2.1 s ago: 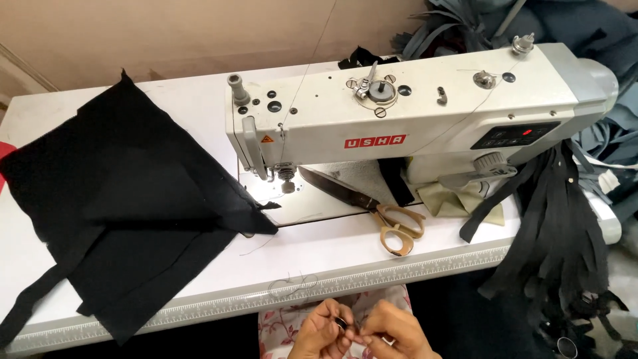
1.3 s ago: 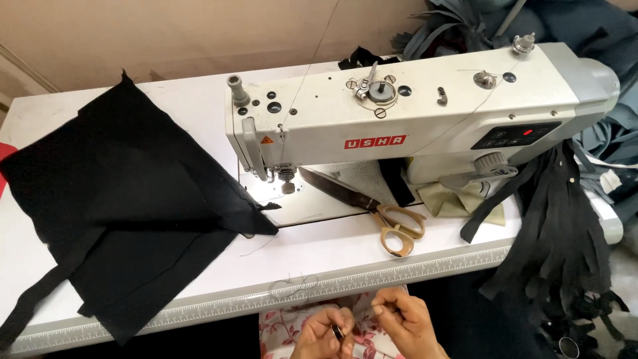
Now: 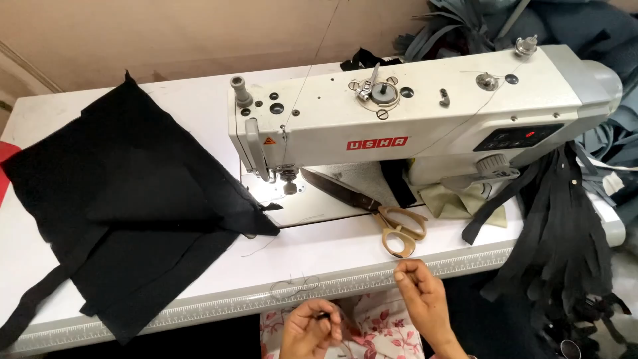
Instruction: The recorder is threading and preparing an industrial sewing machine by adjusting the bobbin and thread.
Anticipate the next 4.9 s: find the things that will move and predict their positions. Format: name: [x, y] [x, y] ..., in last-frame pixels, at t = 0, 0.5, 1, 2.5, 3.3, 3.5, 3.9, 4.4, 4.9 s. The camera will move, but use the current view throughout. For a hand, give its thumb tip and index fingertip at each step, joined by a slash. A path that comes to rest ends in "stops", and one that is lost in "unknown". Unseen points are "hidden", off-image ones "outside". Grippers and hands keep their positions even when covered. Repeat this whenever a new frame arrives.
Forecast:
metal bobbin with black thread: [322, 317] [316, 322] [317, 322] [327, 318] [331, 320] [331, 320] [329, 317] [336, 319] [342, 316]
left hand: [325, 326]/[330, 309] [296, 323]/[316, 319] [310, 318]/[317, 313] [323, 321]/[316, 301] [330, 325]/[325, 310] [330, 325]/[326, 310] [325, 321]/[323, 308] [336, 321]/[333, 306] [340, 321]/[340, 310]
right hand: [395, 277]/[394, 275] [408, 271]/[407, 267] [427, 264]/[426, 258] [393, 302]/[392, 269] [349, 328]/[353, 321] [349, 319]/[355, 315] [347, 321]/[352, 320] [359, 312]/[361, 316] [366, 298]/[368, 305]

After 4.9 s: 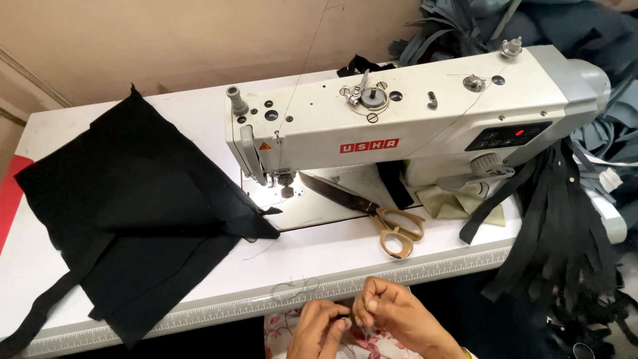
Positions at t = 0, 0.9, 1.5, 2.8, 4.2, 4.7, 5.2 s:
metal bobbin with black thread: [345, 318] [333, 320] [294, 313] [289, 307] [294, 324] stops
large brass-handled scissors: [372, 208] [372, 208] [375, 269] hidden hidden hidden hidden
left hand: [344, 322]/[343, 312] [328, 314]/[329, 303] [293, 315]/[298, 309] [284, 310]/[280, 285] [295, 333]/[284, 284] [295, 331]/[281, 283] [297, 331]/[278, 282]
right hand: [367, 299]/[370, 307] [398, 256]/[399, 242] [399, 303]/[399, 298] unknown

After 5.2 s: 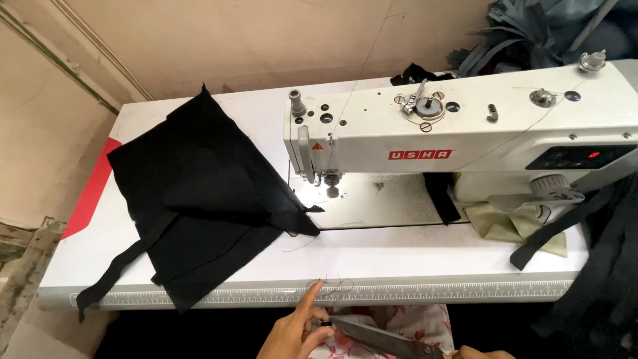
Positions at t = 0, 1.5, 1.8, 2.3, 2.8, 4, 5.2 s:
metal bobbin with black thread: [326, 324] [376, 307] [382, 312] [376, 330] [371, 334] [396, 337] [404, 345]
left hand: [328, 334]/[315, 282] [364, 314]/[362, 296] [361, 320]/[365, 305] [366, 322]/[370, 303] [371, 331]/[375, 306] outside/[345, 336] unknown

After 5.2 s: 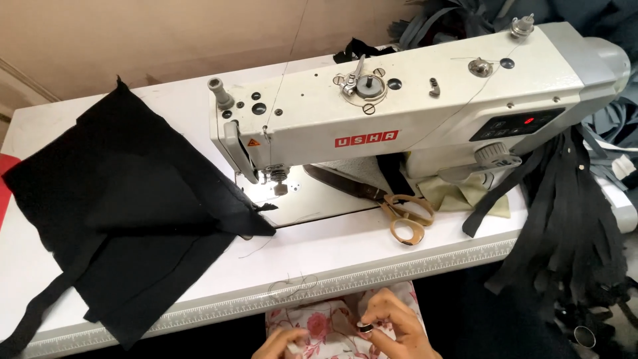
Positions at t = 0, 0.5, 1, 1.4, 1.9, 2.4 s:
metal bobbin with black thread: [366, 328] [352, 345] [354, 335] [357, 335] stops
right hand: [371, 329]/[372, 320] [360, 353]/[349, 341] [367, 341]/[364, 328] [365, 342]/[362, 334] [365, 341]/[363, 331] [369, 334]/[366, 330]

